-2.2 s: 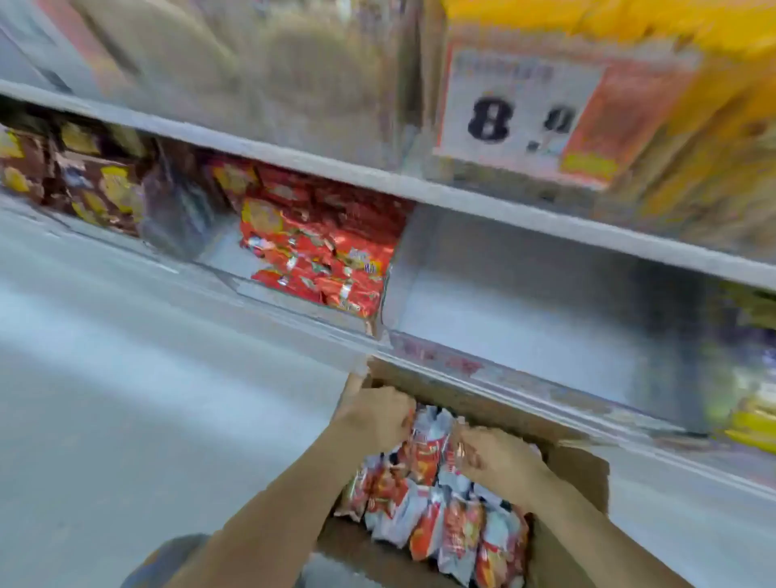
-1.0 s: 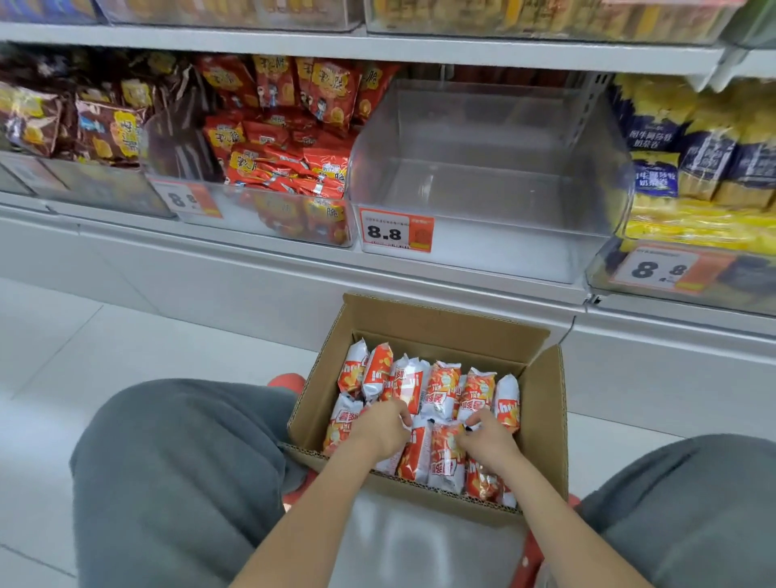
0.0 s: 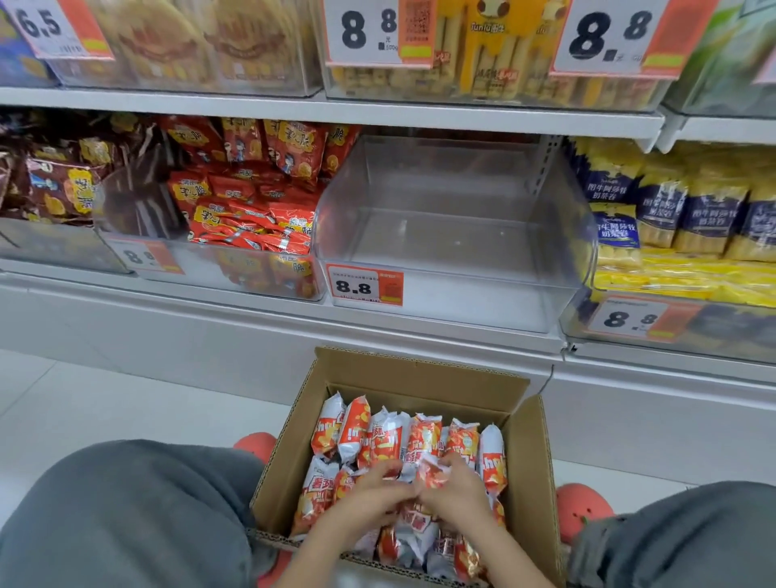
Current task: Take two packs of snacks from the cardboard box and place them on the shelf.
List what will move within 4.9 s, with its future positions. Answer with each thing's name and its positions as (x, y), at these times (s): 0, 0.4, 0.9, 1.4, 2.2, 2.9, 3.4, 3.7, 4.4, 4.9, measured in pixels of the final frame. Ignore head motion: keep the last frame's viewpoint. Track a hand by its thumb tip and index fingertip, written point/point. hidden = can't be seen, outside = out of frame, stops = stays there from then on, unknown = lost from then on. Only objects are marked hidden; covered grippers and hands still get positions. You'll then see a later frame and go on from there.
red and white snack pack: (427, 478) (411, 383) (377, 341) (376, 333) (347, 382) (358, 347) (399, 189) (392, 187) (383, 183) (384, 187)
red and white snack pack: (393, 543) (393, 543) (393, 543) (393, 543) (391, 517) (401, 337) (445, 180) (429, 191) (414, 184) (413, 185)
left hand: (428, 493)/(413, 470) (404, 397)/(398, 361) (375, 314)/(378, 307) (405, 319)/(390, 298) (376, 358)/(359, 370) (389, 329)/(387, 323) (422, 157)/(418, 168) unknown
right hand: (410, 485)/(432, 460) (426, 386)/(430, 366) (397, 357)/(390, 328) (377, 342)/(384, 311) (380, 485)/(401, 487) (379, 329)/(390, 307) (415, 153)/(418, 172) (407, 182)/(421, 193) (403, 191)/(429, 185) (402, 190)/(427, 180)

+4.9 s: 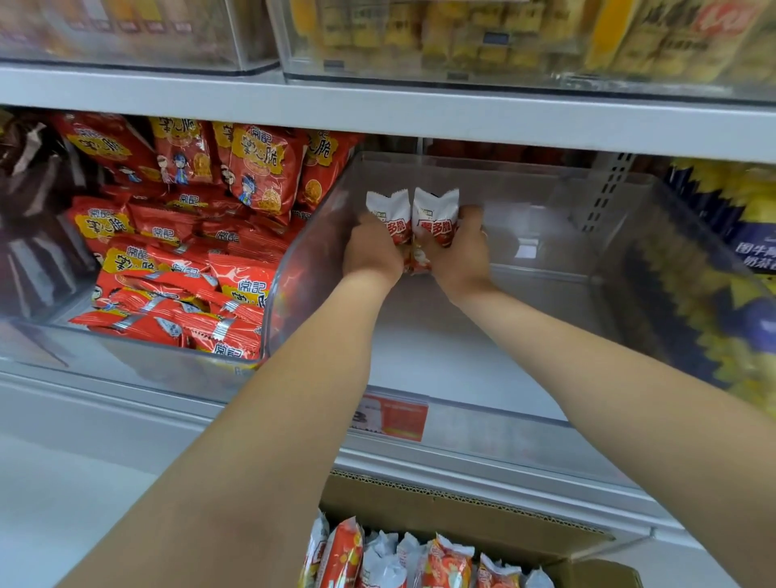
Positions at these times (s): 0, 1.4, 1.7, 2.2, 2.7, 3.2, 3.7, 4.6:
left hand: (397, 245)/(365, 218) (375, 587)/outside outside outside outside outside outside outside
right hand: (415, 229)/(451, 216) outside outside outside outside outside outside outside

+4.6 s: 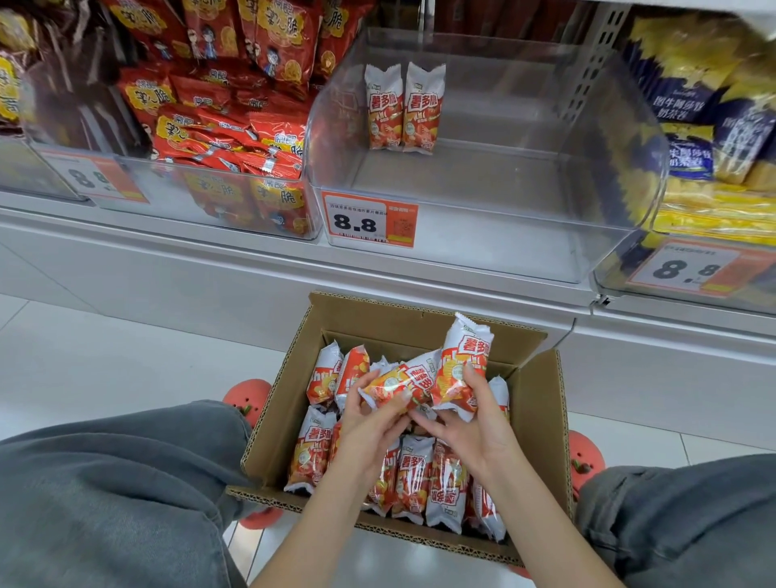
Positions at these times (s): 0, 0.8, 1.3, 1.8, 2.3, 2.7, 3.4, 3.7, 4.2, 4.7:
red and white snack pack: (403, 382) (376, 225) (412, 92) (388, 112) (391, 105) (394, 113) (389, 121) (390, 137) (377, 123) (377, 123)
red and white snack pack: (462, 365) (453, 202) (469, 88) (427, 112) (424, 117) (419, 117) stops
left hand: (412, 396)/(390, 373) (430, 235)/(394, 211) (442, 70)/(419, 98) (410, 103)/(394, 102) (398, 108)/(367, 74) (382, 117)/(395, 54) (392, 157)/(381, 58) (383, 124)/(393, 45) (412, 128)/(395, 75) (397, 395)/(380, 387)
right hand: (453, 369)/(439, 365) (424, 242)/(430, 206) (437, 109)/(440, 112) (404, 126)/(410, 120) (405, 131)/(436, 115) (398, 126)/(438, 103) (401, 154)/(428, 103) (400, 158)/(430, 100) (432, 126)/(436, 115) (427, 400)/(435, 369)

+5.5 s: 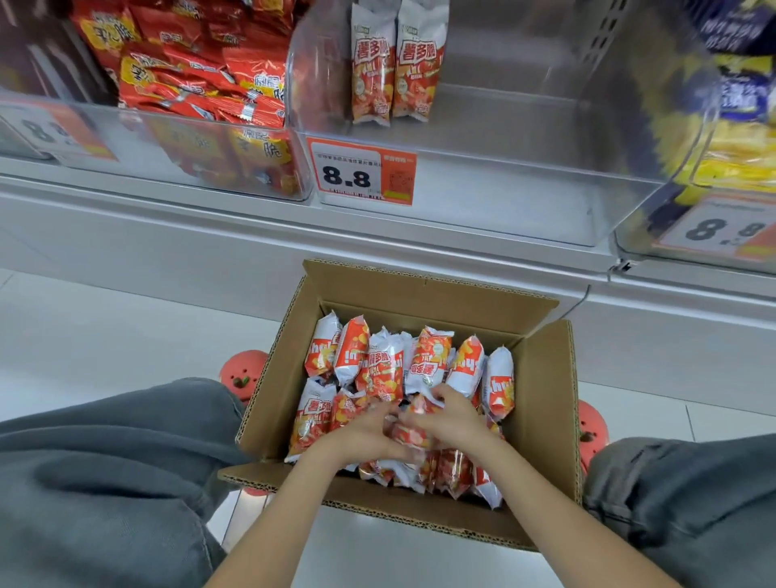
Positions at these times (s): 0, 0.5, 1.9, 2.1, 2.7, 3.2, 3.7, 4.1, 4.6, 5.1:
red and white snack pack: (415, 427) (387, 391) (379, 360) (375, 343) (343, 206) (389, 216) (371, 163) (354, 21) (374, 70) (375, 99)
red and white snack pack: (464, 367) (465, 367) (437, 352) (430, 336) (456, 244) (465, 231) (463, 167) (462, 47) (420, 75) (411, 90)
left hand: (423, 454)/(405, 407) (408, 419)/(376, 379) (361, 324)/(384, 331) (383, 319)/(379, 303) (371, 191)/(376, 171) (400, 209)/(417, 212) (401, 134)/(390, 135) outside (391, 59)/(357, 16) (364, 121)/(377, 9)
right hand: (403, 411)/(426, 386) (448, 354)/(482, 358) (435, 356)/(419, 357) (416, 341)/(408, 329) (464, 267)/(463, 227) (462, 223)/(458, 100) (453, 160)/(467, 118) (456, 14)/(465, 27) (397, 72)/(428, 46) (389, 79)/(416, 64)

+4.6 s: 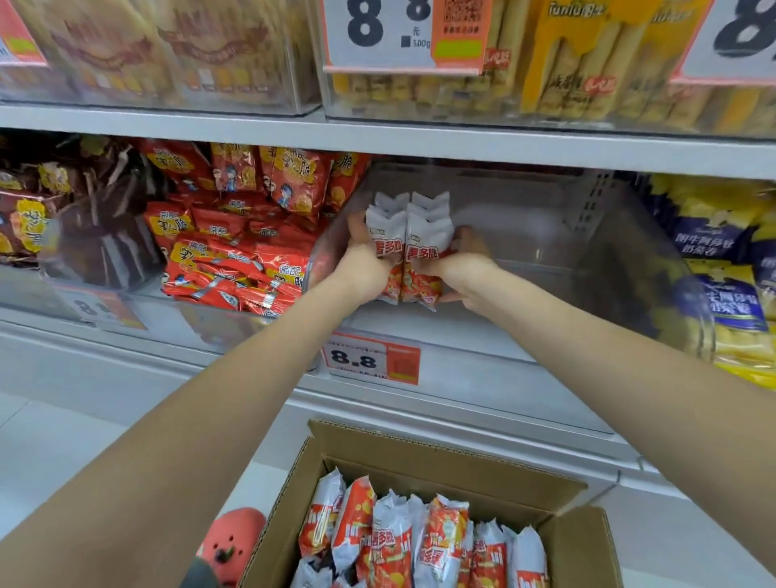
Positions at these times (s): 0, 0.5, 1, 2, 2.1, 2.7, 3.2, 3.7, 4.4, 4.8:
red and white snack pack: (386, 255) (386, 275) (385, 279) (382, 282) (383, 276) (374, 282) stops
red and white snack pack: (426, 262) (418, 272) (417, 278) (417, 291) stops
red and white snack pack: (390, 539) (390, 539) (390, 539) (390, 539) (390, 539) (390, 539) (390, 539) (395, 534) (412, 542) (391, 477)
left hand: (400, 250)/(372, 217) (375, 295)/(388, 214) (349, 326)/(372, 249) (373, 302)/(394, 207) (387, 306)/(394, 206) (408, 571)/(389, 510) outside/(370, 544) (421, 575)/(365, 535) (429, 515)/(395, 488) (437, 468)/(440, 472)
right hand: (405, 262)/(431, 243) (397, 267)/(421, 254) (401, 269)/(426, 259) (403, 276)/(423, 268) (414, 279)/(438, 269) (437, 553)/(434, 495) outside/(513, 569) outside (481, 517)/(453, 531) (468, 453)/(432, 442)

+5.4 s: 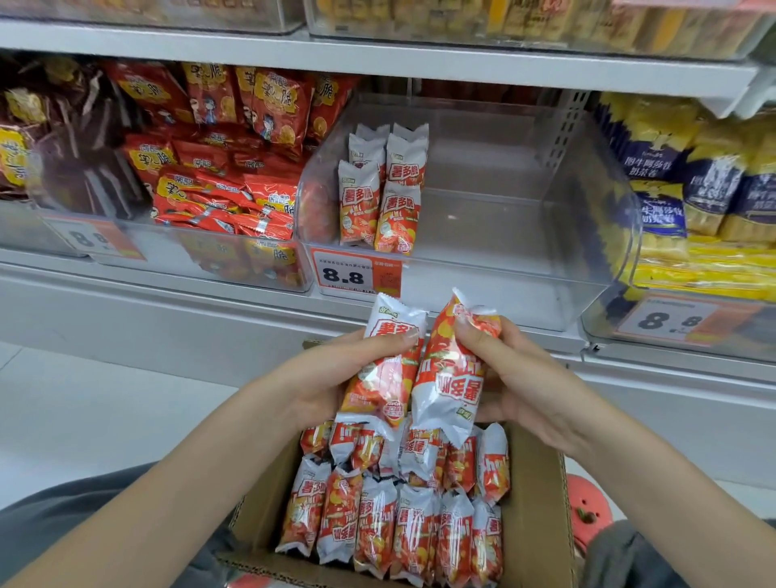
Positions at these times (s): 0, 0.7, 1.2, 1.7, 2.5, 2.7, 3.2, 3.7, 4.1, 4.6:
red and white snack pack: (382, 365) (369, 350) (359, 317) (378, 186) (362, 213) (363, 215) (362, 221) (359, 217) stops
red and white snack pack: (453, 366) (447, 347) (402, 375) (440, 185) (390, 213) stops
left hand: (421, 343)/(425, 346) (409, 335)/(404, 332) (408, 322)/(376, 301) (419, 163)/(402, 165) (370, 213)/(358, 177) (374, 210)/(359, 175) (373, 224)/(360, 175) (348, 239)/(371, 154) (341, 218)/(364, 148) (350, 245)/(366, 140)
right hand: (449, 330)/(444, 319) (469, 342)/(439, 354) (386, 397)/(386, 367) (422, 177)/(427, 160) (365, 241)/(371, 228) (372, 225)/(383, 203) (368, 230)/(382, 216) (371, 230)/(384, 215) (372, 231)/(385, 205) (368, 230)/(391, 206)

